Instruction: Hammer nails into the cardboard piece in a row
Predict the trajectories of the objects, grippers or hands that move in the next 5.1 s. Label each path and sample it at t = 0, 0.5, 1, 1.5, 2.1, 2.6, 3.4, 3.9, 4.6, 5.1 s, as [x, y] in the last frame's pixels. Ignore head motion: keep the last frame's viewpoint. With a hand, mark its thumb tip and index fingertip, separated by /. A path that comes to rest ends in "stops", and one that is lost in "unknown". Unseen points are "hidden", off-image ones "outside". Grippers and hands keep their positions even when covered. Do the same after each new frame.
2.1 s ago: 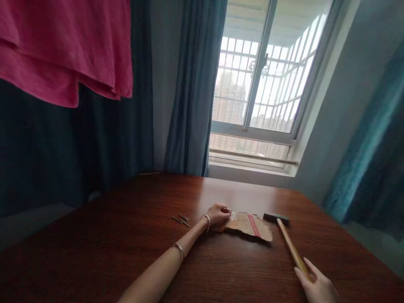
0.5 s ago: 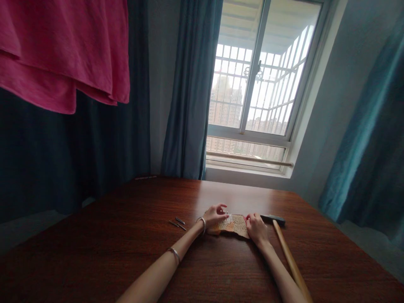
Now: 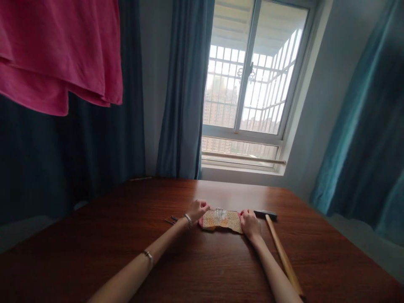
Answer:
metal nail: hidden hidden hidden hidden hidden hidden [210, 214] [220, 210] [224, 213] [224, 213]
metal nail: hidden hidden hidden [162, 234] [139, 270] [168, 270] stops
metal nail: [178, 225] [178, 225] [178, 225] [170, 226] [149, 258] [179, 257] stops
left hand: [210, 205]/[206, 212] [176, 215]/[168, 219] [174, 217]/[172, 218] [175, 215]/[172, 216] [176, 218]/[172, 222] [176, 217]/[173, 222] [211, 213]/[211, 217] [220, 208]/[220, 212] [215, 210]/[218, 202] [218, 212]/[222, 204]
right hand: [243, 215]/[243, 216] [244, 216]/[243, 216] [243, 216]/[243, 216] [243, 216]/[243, 217] [244, 216]/[243, 216] [213, 229]/[207, 228] [214, 219]/[210, 217] [223, 212]/[220, 208] [226, 211]/[225, 211] [225, 211]/[223, 212]

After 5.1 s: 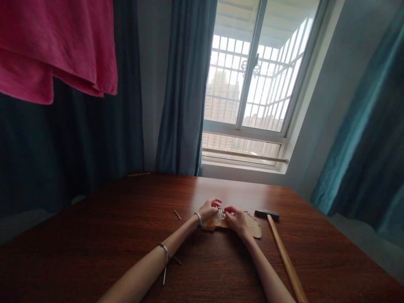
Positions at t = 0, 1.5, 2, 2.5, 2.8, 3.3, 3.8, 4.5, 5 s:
wooden-handled hammer: [282, 249] [282, 249] [282, 249] [281, 246] [279, 243] [272, 237] [244, 227] [239, 228] [239, 229]
left hand: [218, 212]/[222, 204] [226, 212]/[225, 211] stops
right hand: [226, 211]/[223, 212] [226, 214]/[223, 215] [251, 220]/[249, 216] [289, 269]/[290, 261] [283, 260]/[286, 256] [278, 258]/[281, 252] [253, 249]/[250, 237] [248, 254]/[245, 242] [249, 251]/[247, 240]

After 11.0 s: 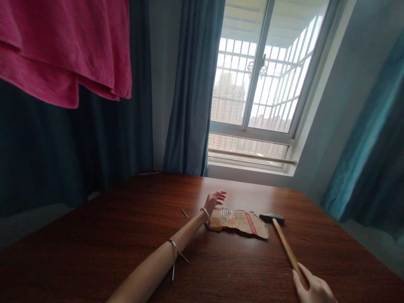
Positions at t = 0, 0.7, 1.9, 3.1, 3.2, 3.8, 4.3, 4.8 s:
metal nail: [173, 271] [173, 271] [227, 231] [234, 211] stops
left hand: [222, 191]/[226, 194] [183, 243]/[186, 244] [226, 234]/[224, 236] [225, 196]/[227, 196] [226, 197]/[227, 196] [230, 207]/[231, 200] [230, 210]/[232, 203] [233, 212]/[233, 208]

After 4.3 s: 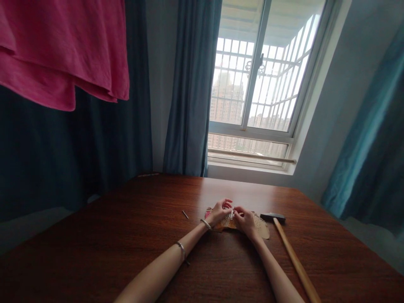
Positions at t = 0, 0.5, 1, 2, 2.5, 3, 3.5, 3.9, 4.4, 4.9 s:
wooden-handled hammer: [290, 251] [290, 251] [290, 251] [290, 251] [287, 242] [259, 226] [253, 227] stops
left hand: [231, 210]/[233, 203] [234, 212]/[234, 209] [234, 211]/[234, 210] stops
right hand: [234, 211]/[232, 211] [235, 212]/[232, 212] [235, 214]/[232, 216] [298, 261]/[305, 255] [291, 254]/[289, 252] [264, 235]/[259, 229] [258, 235]/[254, 229] stops

